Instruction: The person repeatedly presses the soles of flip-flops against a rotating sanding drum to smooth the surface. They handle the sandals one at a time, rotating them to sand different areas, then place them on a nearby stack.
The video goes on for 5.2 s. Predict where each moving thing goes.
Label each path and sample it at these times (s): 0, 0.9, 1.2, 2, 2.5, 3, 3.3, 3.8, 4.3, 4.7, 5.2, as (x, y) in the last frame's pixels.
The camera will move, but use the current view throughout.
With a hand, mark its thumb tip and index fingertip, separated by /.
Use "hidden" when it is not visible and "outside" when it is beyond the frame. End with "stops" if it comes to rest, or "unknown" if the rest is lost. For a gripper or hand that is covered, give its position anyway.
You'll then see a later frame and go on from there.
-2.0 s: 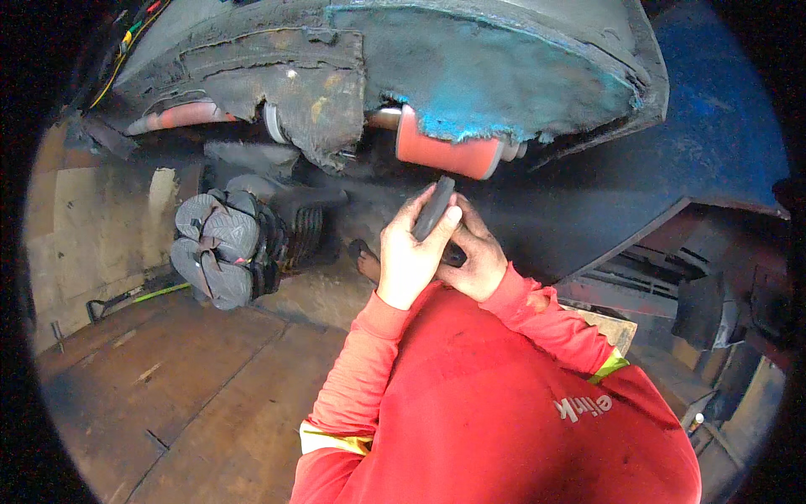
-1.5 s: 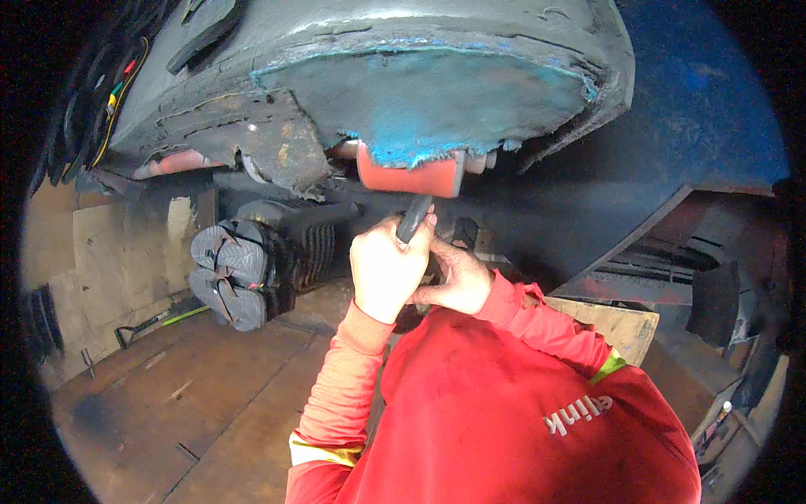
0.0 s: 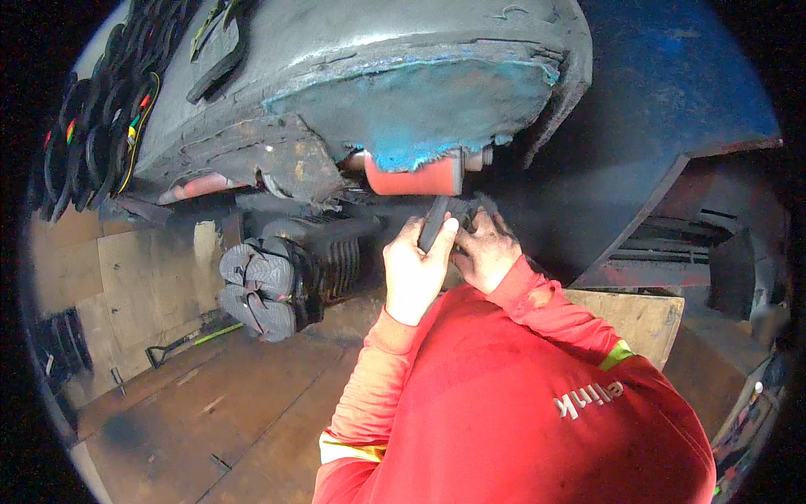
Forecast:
black flip-flop with olive straps: (441, 227) (433, 218) (446, 234) (442, 217) (440, 217) (455, 209) (423, 219) (429, 215) (417, 252) (413, 260) (421, 248)
left hand: (452, 224)/(441, 222) (429, 238)/(417, 222) (423, 264)/(407, 241) (429, 228)/(419, 230) (426, 230)/(415, 233) (442, 222)/(431, 224) (410, 242)/(401, 239) (419, 231)/(409, 233) (397, 290)/(386, 274) (395, 311)/(383, 287) (403, 293)/(395, 282)
right hand: (447, 256)/(437, 220) (445, 248)/(430, 218) (483, 200)/(460, 205) (463, 205)/(443, 208) (466, 205)/(444, 209) (473, 205)/(453, 208) (450, 207)/(427, 212) (457, 204)/(437, 210) (444, 229)/(426, 218) (445, 236)/(434, 215) (450, 222)/(440, 199)

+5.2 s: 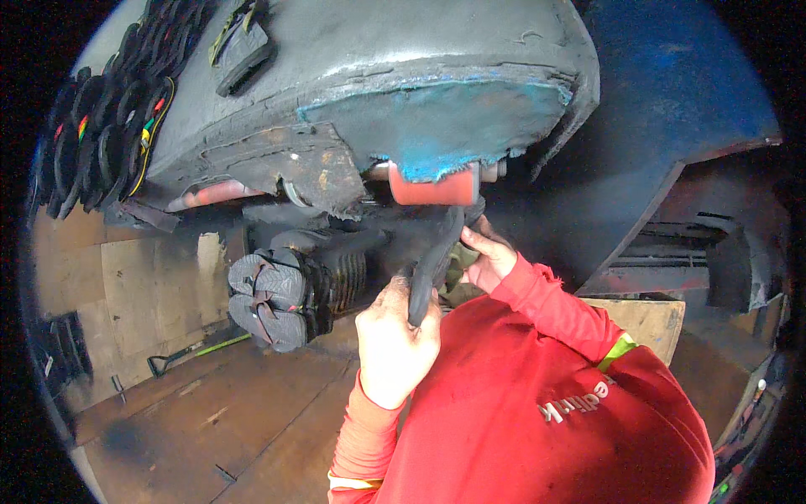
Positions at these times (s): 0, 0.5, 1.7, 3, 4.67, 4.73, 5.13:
black flip-flop with olive straps: (438, 256) (431, 271) (434, 269) (445, 308) (452, 289) (452, 289) (450, 300)
left hand: (425, 297)/(417, 287) (420, 305)/(411, 297) (424, 324)/(415, 303) (432, 376)/(416, 351) (462, 243)/(463, 210) (464, 241)/(466, 209) (458, 261)/(454, 216)
right hand: (464, 231)/(452, 210) (459, 240)/(454, 216) (462, 241)/(454, 211) (461, 279)/(465, 214) (458, 272)/(452, 211) (460, 266)/(453, 209) (455, 292)/(455, 205)

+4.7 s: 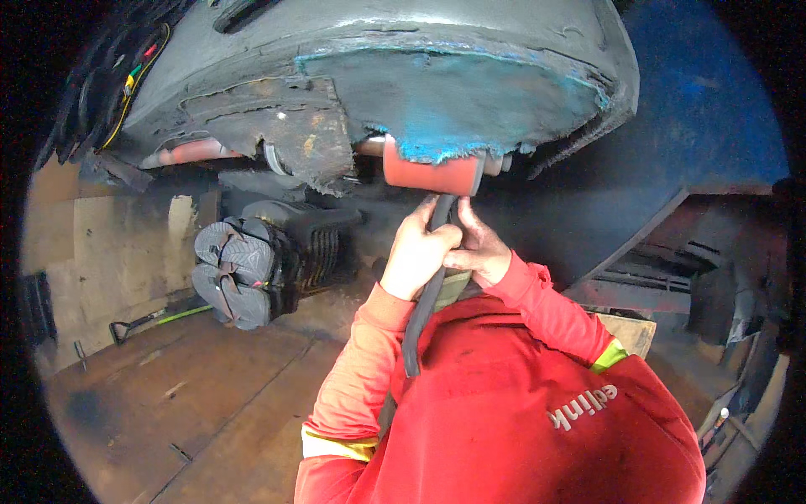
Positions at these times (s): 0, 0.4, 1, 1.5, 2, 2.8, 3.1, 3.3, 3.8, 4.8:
black flip-flop with olive straps: (431, 282) (428, 294) (428, 249) (437, 279) (437, 262) (439, 245) (444, 256) (449, 256) (437, 241) (441, 238)
left hand: (452, 234)/(456, 199) (443, 254)/(443, 205) (439, 224)/(425, 211) (452, 212)/(437, 209) (453, 222)/(449, 209) (450, 219)/(429, 215) (456, 211)/(438, 210) (456, 217)/(446, 209) (448, 219)/(438, 209) (452, 216)/(428, 212)
right hand: (443, 260)/(441, 198) (436, 287)/(445, 193) (416, 296)/(426, 216) (436, 282)/(423, 221) (438, 289)/(429, 221) (424, 291)/(426, 231) (434, 284)/(431, 224) (442, 288)/(437, 227) (427, 293)/(420, 228) (419, 292)/(419, 241)

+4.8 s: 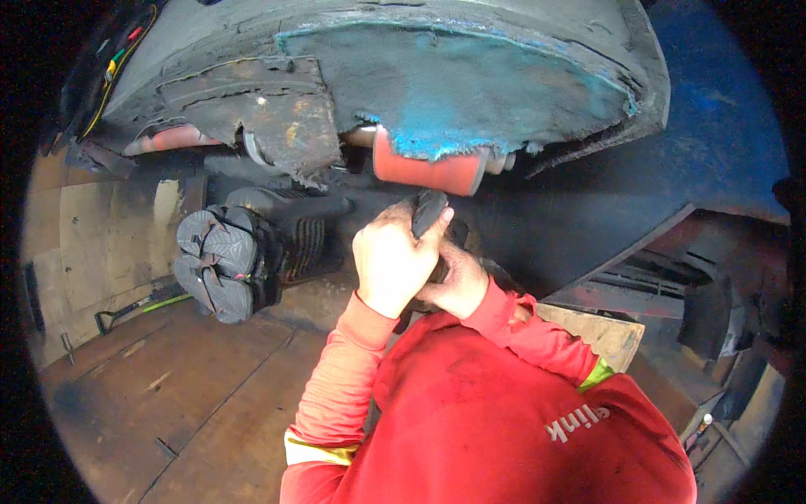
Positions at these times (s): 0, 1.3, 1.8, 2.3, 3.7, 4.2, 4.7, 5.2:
left hand: (445, 215)/(419, 208) (456, 198)/(435, 197) (443, 226)/(424, 217) (455, 203)/(427, 210) (454, 207)/(434, 206) (445, 233)/(427, 218) (444, 235)/(421, 230) (443, 238)/(426, 227)
right hand: (407, 292)/(409, 238) (437, 258)/(437, 211) (417, 272)/(423, 216) (420, 273)/(428, 217) (433, 261)/(437, 208) (418, 269)/(419, 224) (422, 273)/(420, 228) (426, 269)/(426, 224)

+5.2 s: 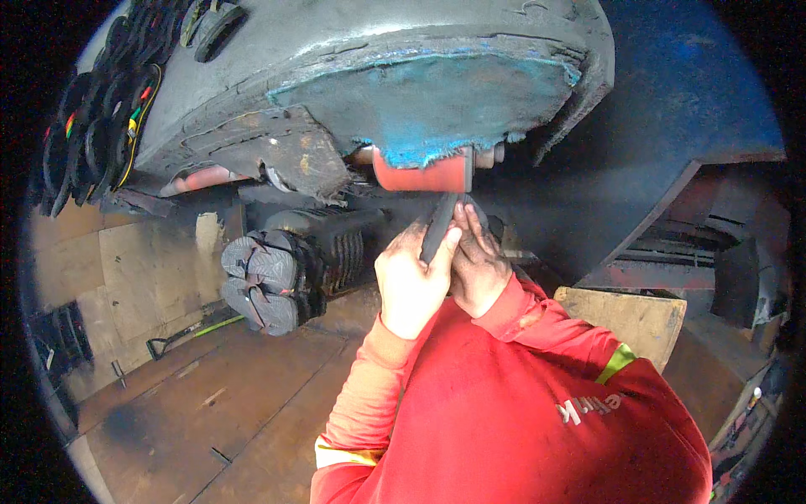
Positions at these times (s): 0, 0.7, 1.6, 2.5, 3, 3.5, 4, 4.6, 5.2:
black flip-flop with olive straps: (442, 229) (449, 226) (437, 278) (439, 223) (438, 227) (446, 219) (319, 317) (326, 62) (232, 34)
black flip-flop with olive straps: (214, 28) (214, 28) (214, 28) (214, 28) (214, 28) (214, 28) (214, 28) (205, 29) (215, 53)
left hand: (454, 234)/(439, 227) (460, 226)/(444, 222) (382, 265)/(395, 256) (451, 216)/(439, 211) (447, 230)/(442, 216) (453, 206)/(442, 213) (292, 295)/(283, 270) (246, 33)/(227, 25) (229, 105)/(213, 80)
right hand: (449, 266)/(442, 224) (456, 260)/(448, 220) (503, 299)/(503, 248) (434, 256)/(449, 206) (440, 264)/(447, 211) (442, 260)/(454, 209) (411, 326)/(382, 301) outside (270, 113)/(239, 53)

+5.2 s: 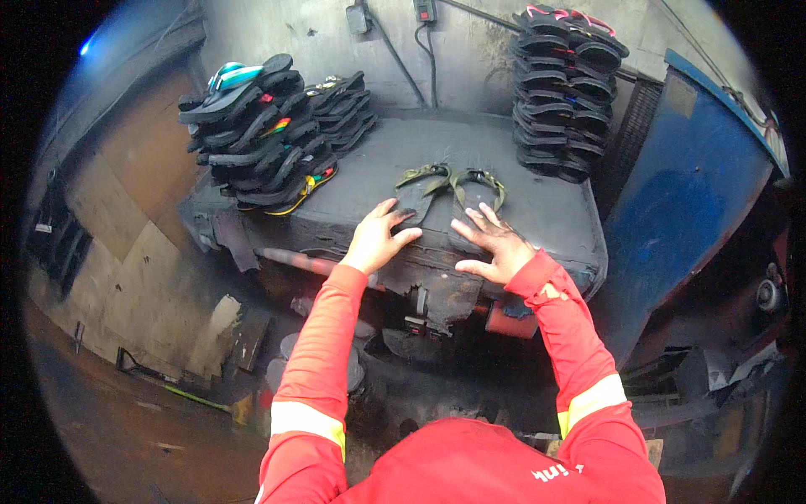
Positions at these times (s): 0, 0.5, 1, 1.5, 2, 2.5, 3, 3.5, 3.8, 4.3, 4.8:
dark flip-flop with brown straps: (308, 393) (308, 393) (308, 393) (308, 393) (343, 405) (421, 399) (509, 357) stops
left hand: (418, 236)/(404, 211) (423, 233)/(410, 217) (416, 254)/(385, 223) (286, 358)/(269, 362) (309, 381)/(297, 385) (418, 382)/(407, 377) (510, 354)/(497, 351) stops
right hand: (460, 258)/(460, 216) (453, 247)/(455, 221) (470, 243)/(464, 222) (476, 232)/(475, 206) (414, 411)/(413, 386) (426, 425)/(432, 382) (482, 385)/(495, 354) (487, 392)/(499, 358) stops

